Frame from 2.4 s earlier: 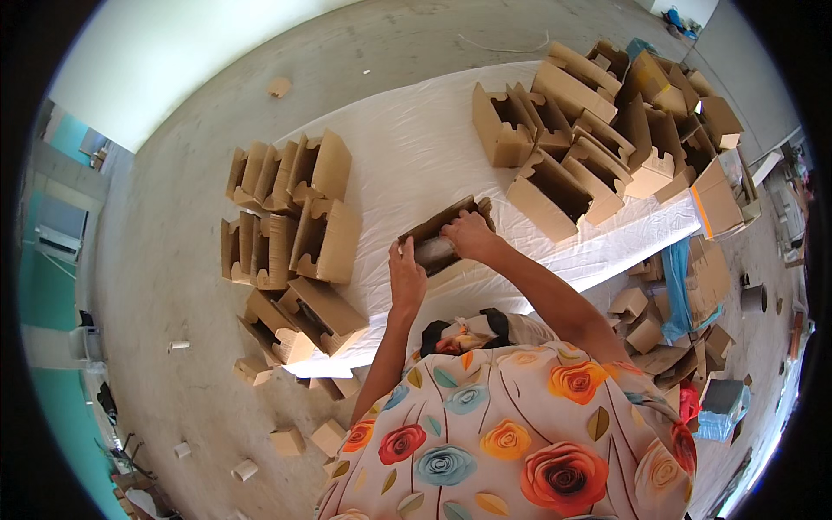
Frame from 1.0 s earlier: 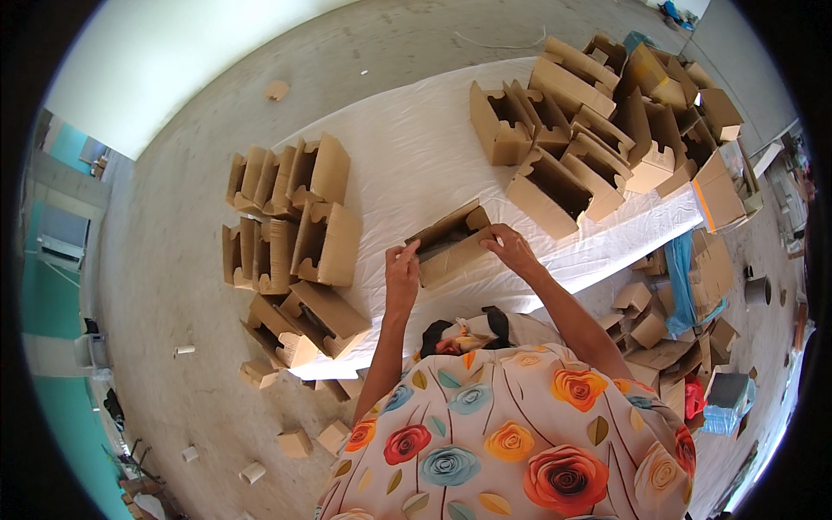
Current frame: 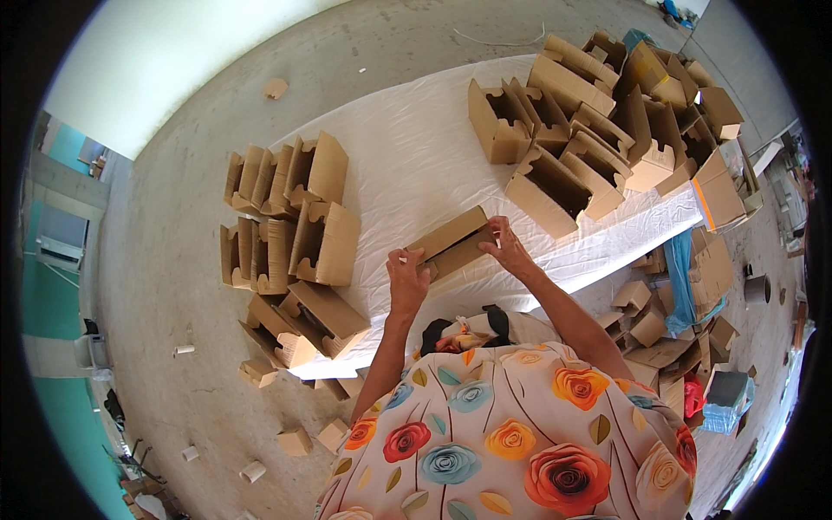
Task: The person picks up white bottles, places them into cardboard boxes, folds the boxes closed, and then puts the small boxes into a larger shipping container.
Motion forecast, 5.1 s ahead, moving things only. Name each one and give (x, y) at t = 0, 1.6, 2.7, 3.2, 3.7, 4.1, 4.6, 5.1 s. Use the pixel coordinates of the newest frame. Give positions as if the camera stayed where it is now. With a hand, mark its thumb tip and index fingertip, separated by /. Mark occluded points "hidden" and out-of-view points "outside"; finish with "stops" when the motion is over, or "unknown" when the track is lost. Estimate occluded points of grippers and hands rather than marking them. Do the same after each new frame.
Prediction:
small brown cardboard box: (451, 246) (406, 202) (352, 172) stops
small brown cardboard box: (547, 191) (547, 191) (538, 202) (494, 227) (482, 225) (486, 215) (474, 202) (485, 198)
left hand: (424, 274)/(421, 249) (413, 243)/(385, 225) (446, 266)/(455, 246) (474, 239)/(471, 230) (472, 257)/(458, 199) (478, 251)/(450, 202) (484, 247)/(446, 211) (480, 249)/(450, 211)
right hand: (480, 245)/(487, 221) (438, 227)/(455, 195) (544, 217)/(541, 214) (511, 242)/(518, 240) (514, 253)/(516, 217) (514, 126)/(511, 121) (502, 143)/(502, 141) (503, 162)/(500, 158)

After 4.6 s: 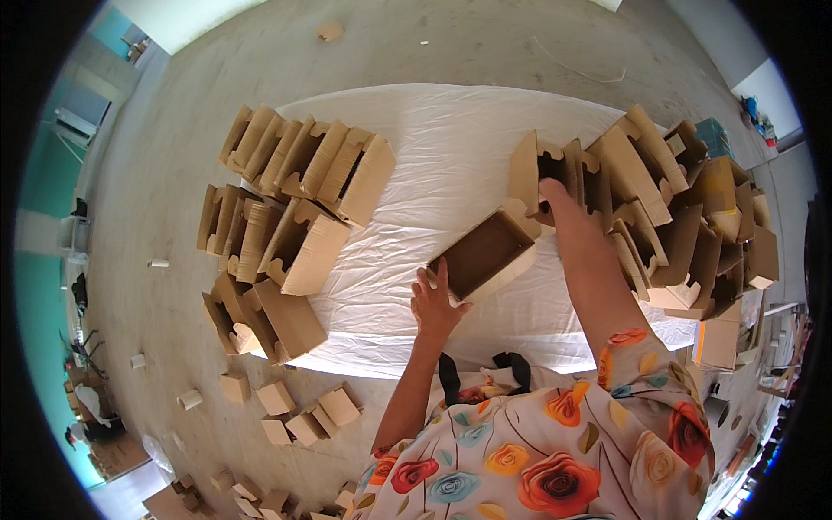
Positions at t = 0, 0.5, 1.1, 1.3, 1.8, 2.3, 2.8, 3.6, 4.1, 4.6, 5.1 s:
small brown cardboard box: (481, 255) (494, 256) (489, 263) (486, 267) (487, 266) (470, 267) (455, 285) (460, 294) stops
white bottle in clear wrap: hidden hidden hidden (545, 216) (552, 219) (642, 388) (467, 369) (478, 390) stops
left hand: (471, 306)/(446, 257) (466, 307)/(451, 260) (455, 303)/(447, 268) (451, 302)/(444, 270) (457, 302)/(458, 277) (434, 298)/(442, 292) (420, 311)/(427, 307) (420, 312)/(424, 307) (423, 308)/(419, 301) (408, 298)/(390, 274) (408, 299)/(412, 288)
right hand: (539, 191)/(539, 187) (532, 209)/(531, 204) (544, 228)/(547, 222) (530, 223)/(535, 216) (536, 225)/(540, 206) (598, 275)/(620, 254) (476, 298)/(490, 274) (510, 327)/(517, 300) (502, 311)/(507, 298) (502, 310)/(510, 303) (504, 316)/(511, 310)

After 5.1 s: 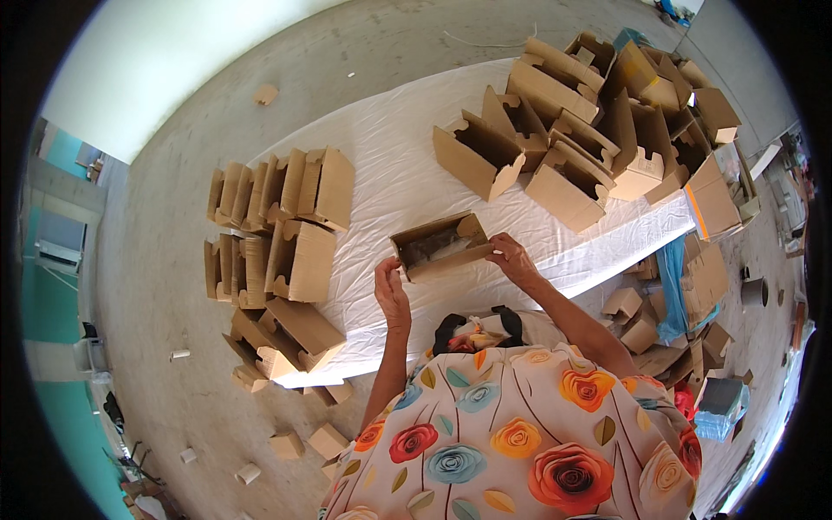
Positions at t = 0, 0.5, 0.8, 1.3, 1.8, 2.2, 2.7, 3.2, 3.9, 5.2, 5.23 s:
small brown cardboard box: (441, 247) (441, 248) (442, 248) (444, 244) (418, 203) (364, 166) (365, 173) stops
small brown cardboard box: (477, 156) (477, 156) (477, 156) (477, 156) (477, 156) (475, 153) (460, 221) (458, 226) stops
left hand: (396, 271)/(396, 260) (412, 264)/(405, 243) (405, 258)/(406, 244) (427, 274)/(418, 248) (412, 241)/(390, 203) (376, 201)/(347, 176) (468, 226)/(472, 214) (462, 254)/(445, 219) (469, 269)/(431, 219) unknown
right hand: (489, 258)/(493, 250) (489, 262)/(490, 256) (488, 257)/(491, 252) (481, 247)/(494, 242) (495, 236)/(500, 224) (493, 186)/(494, 160) (491, 237)/(491, 234) (503, 249)/(503, 230) (579, 189)/(578, 182) (567, 201)/(567, 189) (570, 201)/(570, 186)

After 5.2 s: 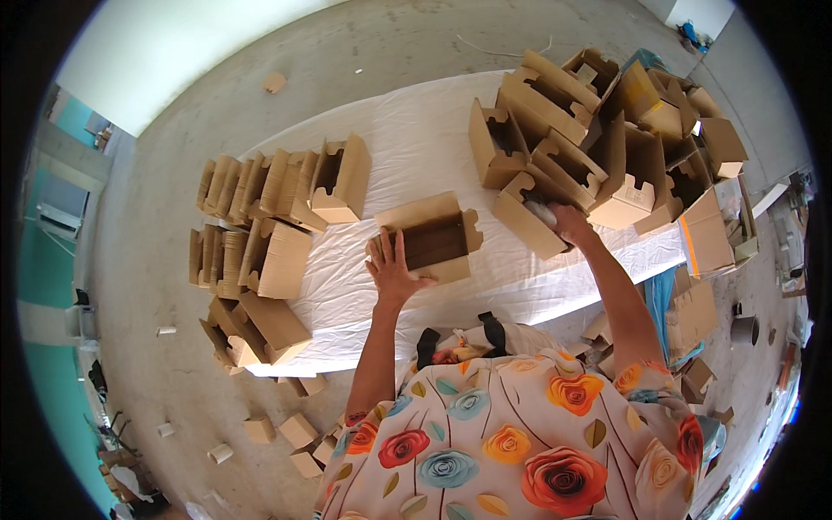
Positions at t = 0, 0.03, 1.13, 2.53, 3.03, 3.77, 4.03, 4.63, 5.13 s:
small brown cardboard box: (429, 240) (429, 240) (423, 245) (426, 236) (427, 237) (433, 239) (365, 265) (321, 262) (321, 262)
small brown cardboard box: (536, 213) (536, 213) (536, 213) (536, 213) (536, 213) (536, 213) (536, 213) (521, 224) (437, 258)
white bottle in clear wrap: (542, 212) (545, 210) (416, 248) (429, 242) (429, 242) hidden hidden hidden hidden
right hand: (549, 225)/(551, 211) (551, 224)/(553, 209) (447, 248)/(440, 225) (465, 256)/(469, 230) (462, 250)/(469, 230) (458, 244)/(471, 229) (492, 244)/(502, 223) (531, 246)/(528, 242) (463, 282)/(462, 277)

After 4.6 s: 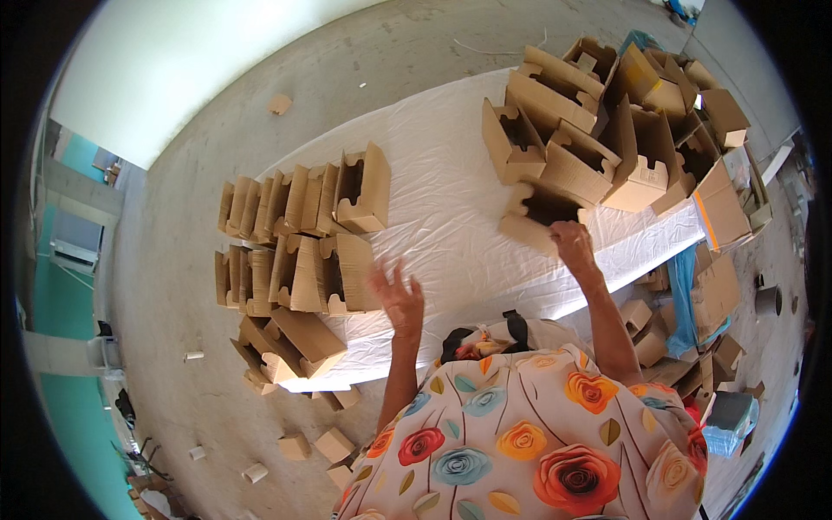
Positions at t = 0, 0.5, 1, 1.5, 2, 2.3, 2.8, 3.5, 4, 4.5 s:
small brown cardboard box: (542, 216) (464, 258) (466, 257) (464, 254) (467, 267) stops
white bottle in clear wrap: hidden hidden hidden hidden hidden (576, 177) (576, 177) (576, 180) (576, 183) (571, 196)
left hand: (411, 280)/(398, 261) (475, 271)/(474, 263) (460, 275)/(439, 251) (463, 278)/(431, 244) (468, 301)/(430, 251) (468, 299)/(429, 250) unknown
right hand: (554, 236)/(551, 232) (492, 280)/(491, 275) (503, 284)/(500, 259) (511, 289)/(499, 248) (590, 166)/(582, 159) (581, 188)/(586, 185) (598, 198)/(600, 194) (583, 204)/(586, 191) (582, 202)/(592, 185) (596, 221)/(603, 194)

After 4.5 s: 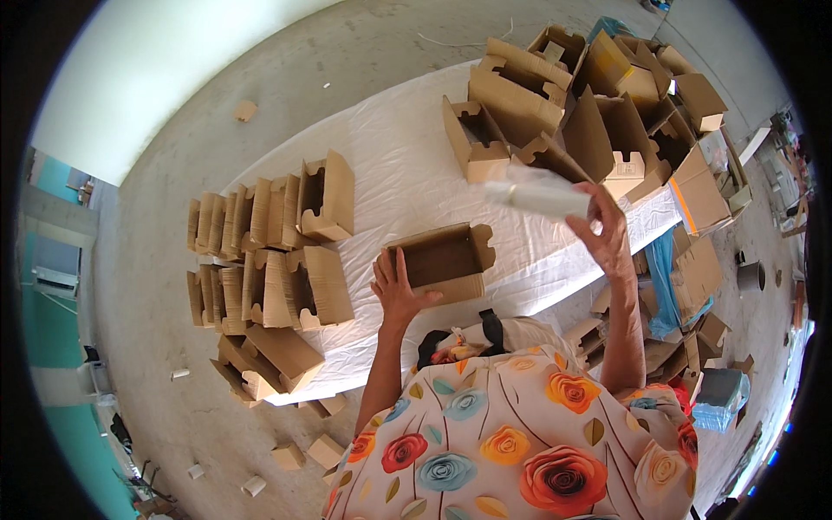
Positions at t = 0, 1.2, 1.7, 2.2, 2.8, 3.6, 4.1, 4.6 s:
small brown cardboard box: (438, 264) (433, 267) (433, 261) (429, 253) (438, 251) (438, 256) (430, 252) (370, 175)
white bottle in clear wrap: (539, 198) (434, 265) stops
left hand: (440, 296)/(399, 250) (437, 296)/(395, 250) (406, 276)/(382, 248) (383, 267)/(379, 255) (404, 265)/(405, 257) (415, 272)/(400, 241) (412, 270)/(400, 245) (398, 290)/(377, 266)
right hand: (567, 221)/(574, 192) (495, 277)/(477, 254) (474, 283)/(472, 237) (463, 281)/(469, 220) (470, 283)/(478, 226) (471, 267)/(475, 235) (470, 276)/(456, 238) (380, 201)/(397, 171)

